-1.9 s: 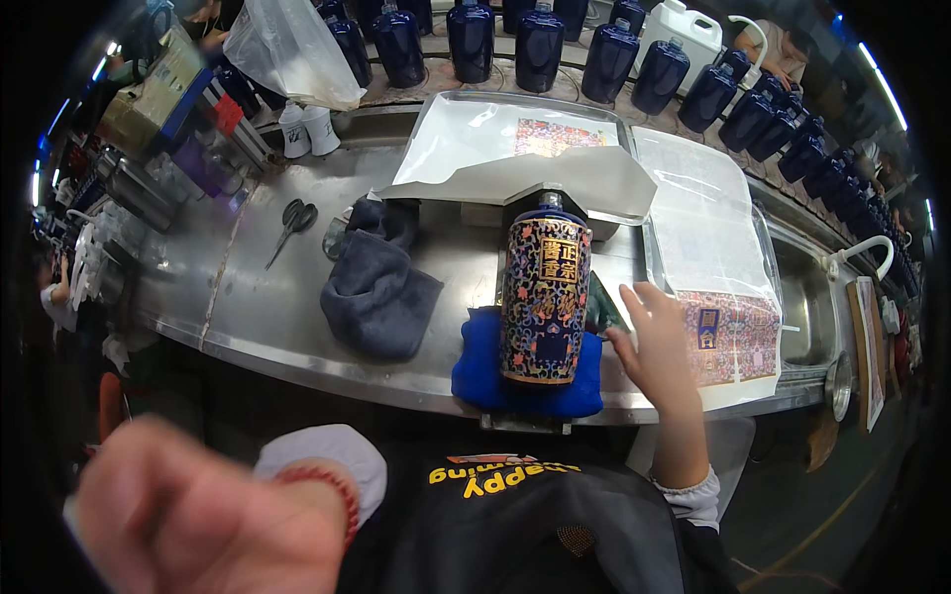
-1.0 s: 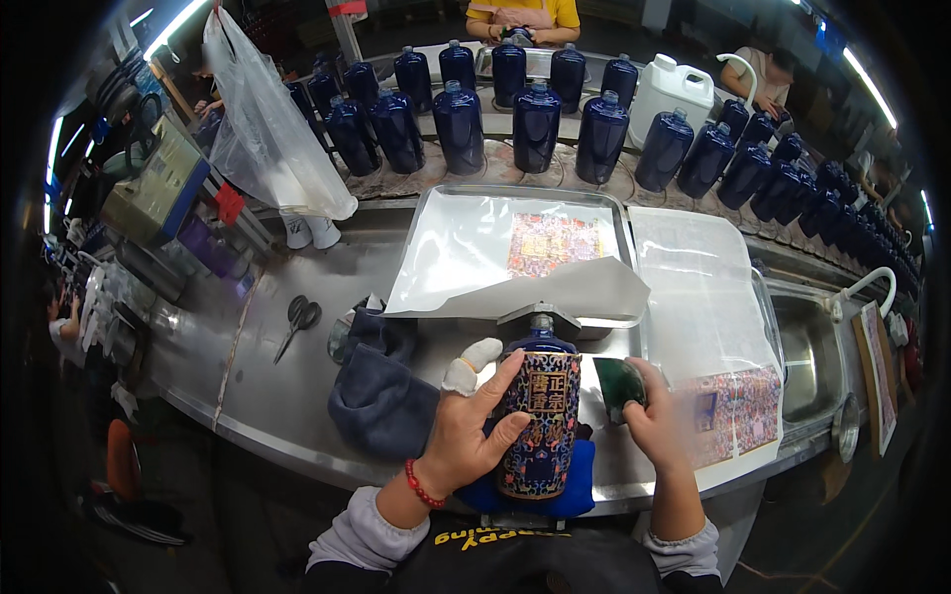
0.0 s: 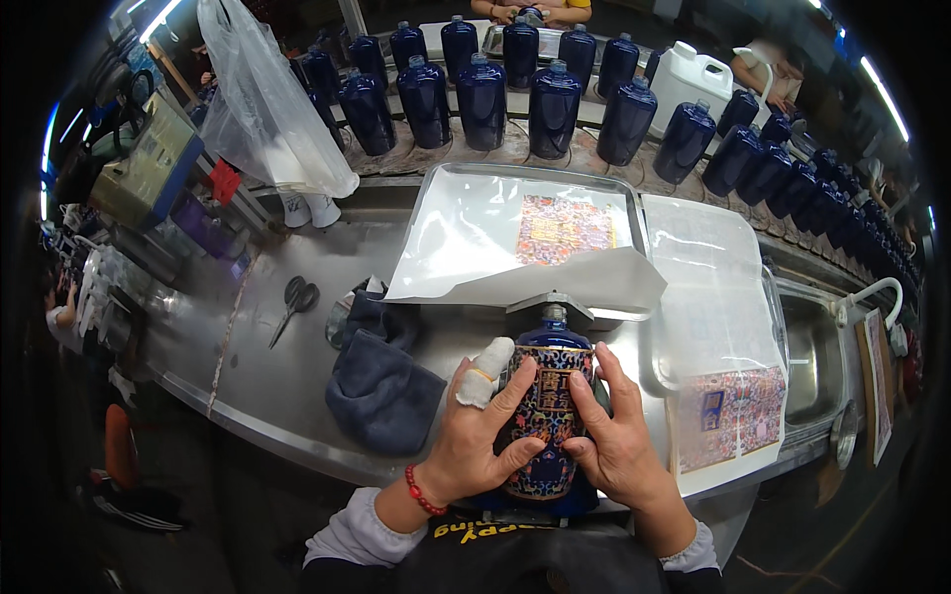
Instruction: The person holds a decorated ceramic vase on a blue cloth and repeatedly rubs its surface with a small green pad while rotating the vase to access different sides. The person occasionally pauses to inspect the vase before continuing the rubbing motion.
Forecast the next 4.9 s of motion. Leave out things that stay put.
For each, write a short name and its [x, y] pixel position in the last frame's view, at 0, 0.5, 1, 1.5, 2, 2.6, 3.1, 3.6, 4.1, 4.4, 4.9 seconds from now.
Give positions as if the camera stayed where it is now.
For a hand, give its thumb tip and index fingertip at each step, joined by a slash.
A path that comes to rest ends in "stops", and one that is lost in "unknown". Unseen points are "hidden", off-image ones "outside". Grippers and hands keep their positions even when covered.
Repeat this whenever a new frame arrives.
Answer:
decorated blue ceramic vase: [547, 413] [545, 412] [546, 410] [546, 407] [549, 403] [541, 395] [542, 399] [543, 398] [547, 398] [550, 396] [561, 396]
small green scraper pad: hidden hidden hidden hidden hidden hidden [590, 428] [590, 409] [593, 411] [598, 412] [591, 405]
left hand: [548, 444]/[529, 362] [535, 436]/[509, 345] [537, 430]/[513, 340] [537, 441]/[523, 348] [520, 472]/[512, 360] [505, 483]/[497, 358] [513, 478]/[502, 359] [517, 440]/[491, 328] [503, 483]/[467, 394] [514, 494]/[478, 390] [512, 353]/[504, 323]
right hand: [557, 443]/[570, 379] [579, 415]/[599, 349] [581, 414]/[596, 349] [571, 428]/[584, 358] [571, 458]/[590, 369] [548, 490]/[572, 372] [553, 475]/[576, 359] [553, 454]/[578, 339] [556, 457]/[593, 341] [567, 450]/[600, 351] [563, 438]/[584, 351]

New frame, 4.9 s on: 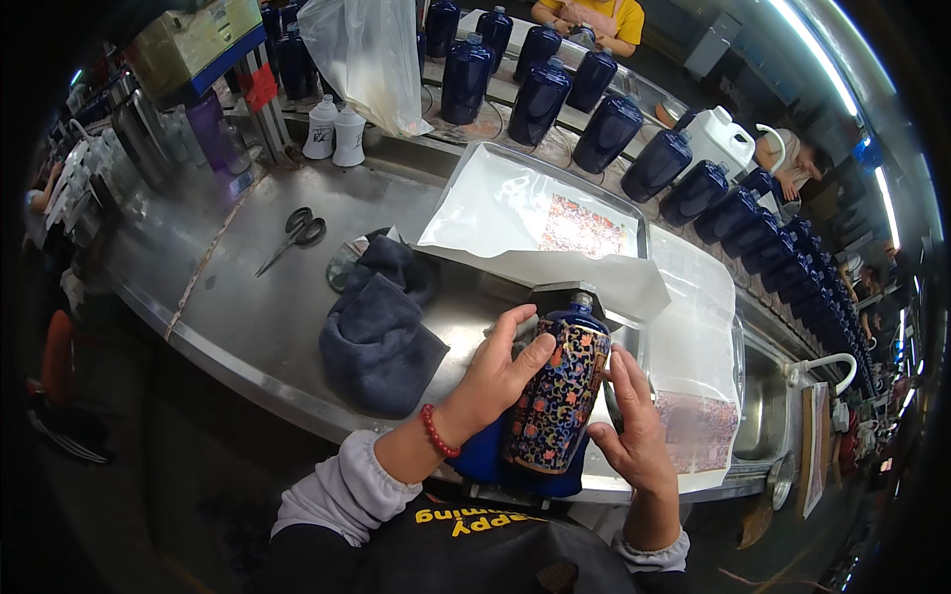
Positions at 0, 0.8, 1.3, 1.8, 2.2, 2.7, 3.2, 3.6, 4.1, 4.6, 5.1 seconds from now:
left hand: [547, 344]/[530, 311] [554, 333]/[556, 308] [549, 325]/[558, 304] [552, 321]/[557, 305] [557, 323]/[559, 307] [558, 320]/[558, 308] [557, 310]/[561, 305] [559, 315]/[562, 309] [542, 307]/[548, 305] [527, 478]/[509, 380] [537, 475]/[522, 384]
right hand: [578, 431]/[611, 356] [576, 430]/[605, 355] [576, 430]/[604, 355] [575, 430]/[603, 355] [576, 432]/[604, 357] [578, 431]/[604, 359] [578, 430]/[606, 356] [583, 426]/[609, 349] [582, 422]/[608, 347] [581, 434]/[607, 357] [559, 457]/[600, 371]

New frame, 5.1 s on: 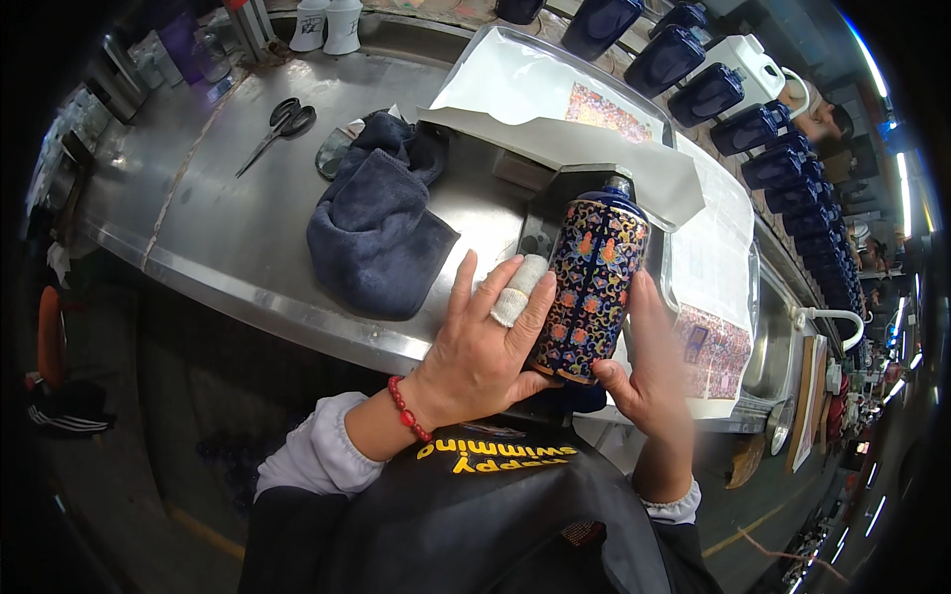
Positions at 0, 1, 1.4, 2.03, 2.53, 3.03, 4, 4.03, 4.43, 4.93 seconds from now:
small green scraper pad: hidden hidden hidden [585, 422] [586, 408] [612, 415] [606, 399] [606, 399] [607, 387] [607, 378]
left hand: [558, 388]/[548, 280] [547, 422]/[535, 318] [539, 416]/[543, 339] [550, 386]/[559, 297] unknown
right hand: [586, 369]/[633, 273] [595, 354]/[638, 265] [599, 355]/[644, 265] [598, 434]/[604, 418] [593, 428]/[591, 409] [609, 418]/[619, 391] [617, 396]/[623, 366] [617, 396]/[623, 365] [617, 388]/[618, 351] [620, 383]/[615, 348]

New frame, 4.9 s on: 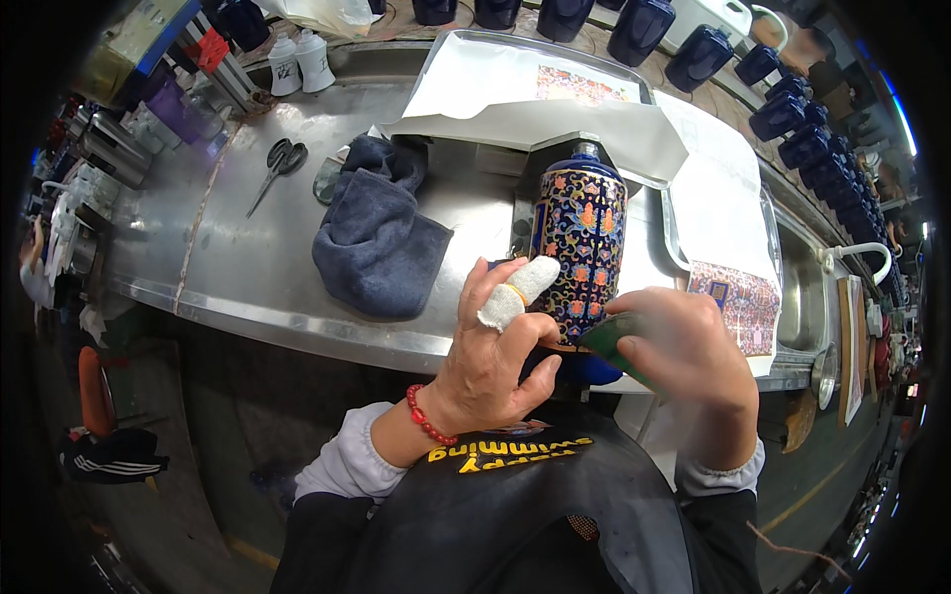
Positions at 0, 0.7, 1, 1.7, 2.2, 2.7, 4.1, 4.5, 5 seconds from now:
small green scraper pad: [611, 342] [607, 331] [607, 328] [607, 327] [607, 328] [608, 328] [586, 357] stops
right hand: [625, 346]/[613, 310] [626, 342]/[604, 308] [624, 338]/[603, 302] [625, 340]/[600, 305] [624, 342]/[602, 306] [622, 340]/[604, 307] [605, 403]/[587, 374] stops

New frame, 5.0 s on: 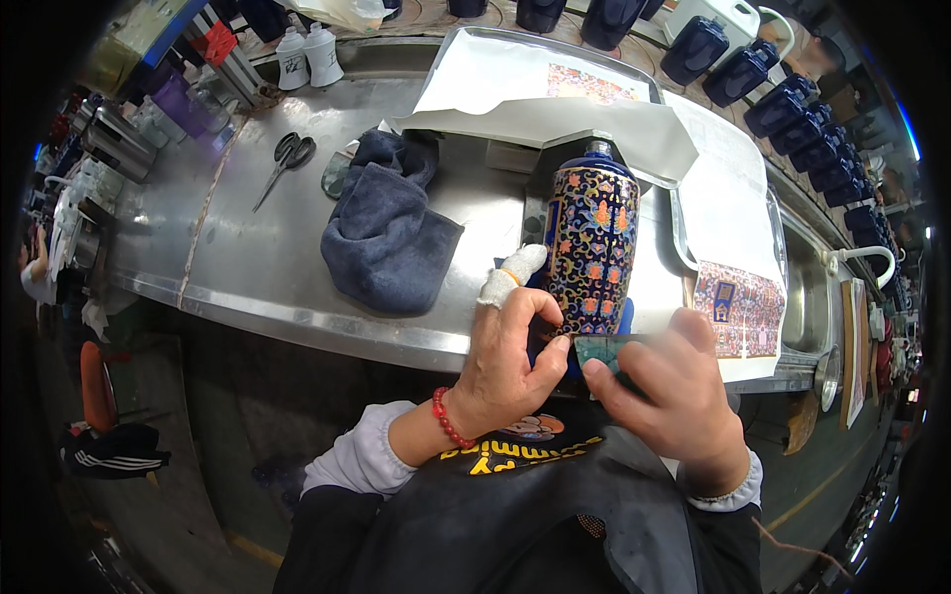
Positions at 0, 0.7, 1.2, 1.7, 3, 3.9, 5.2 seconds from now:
small green scraper pad: [599, 353] [600, 344] [598, 354] [599, 355] [626, 346] hidden hidden
left hand: [556, 344]/[549, 316] [555, 345]/[548, 318] [555, 344]/[548, 316] [554, 344]/[547, 317] [558, 352]/[548, 335] [544, 347]/[531, 289] [594, 372]/[551, 240]
right hand: [616, 400]/[600, 372] [616, 392]/[600, 363] [614, 397]/[598, 372] [616, 396]/[601, 372] [642, 368]/[637, 345] [622, 359]/[614, 324] [601, 344]/[620, 268]

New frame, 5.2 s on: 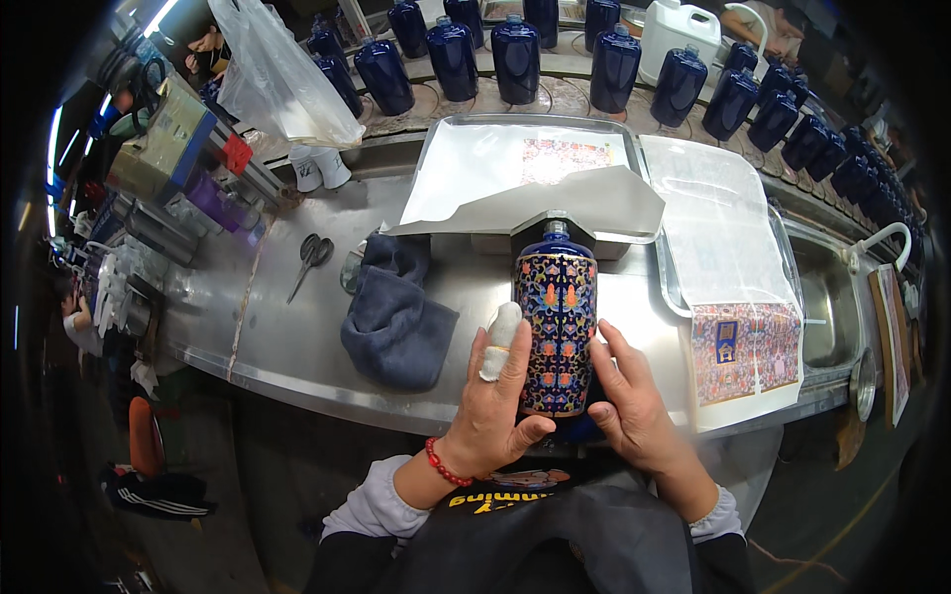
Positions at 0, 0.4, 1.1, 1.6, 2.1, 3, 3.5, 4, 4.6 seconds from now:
small green scraper pad: hidden hidden hidden hidden [612, 310] [635, 305] [616, 294] [617, 244] [606, 227]
left hand: [562, 433]/[520, 320] [565, 410]/[524, 291] [569, 373]/[529, 260] [570, 367]/[535, 259] [570, 385]/[534, 271] [588, 375]/[564, 295] [542, 294]/[530, 268] [541, 278]/[540, 260] [540, 273]/[553, 245]
right hand: [579, 407]/[592, 335] [577, 371]/[596, 293] [569, 339]/[584, 265] [562, 339]/[575, 269] [563, 359]/[577, 285] [618, 317]/[621, 266] [621, 309]/[624, 286] [621, 253]/[623, 221] [602, 234]/[592, 214]

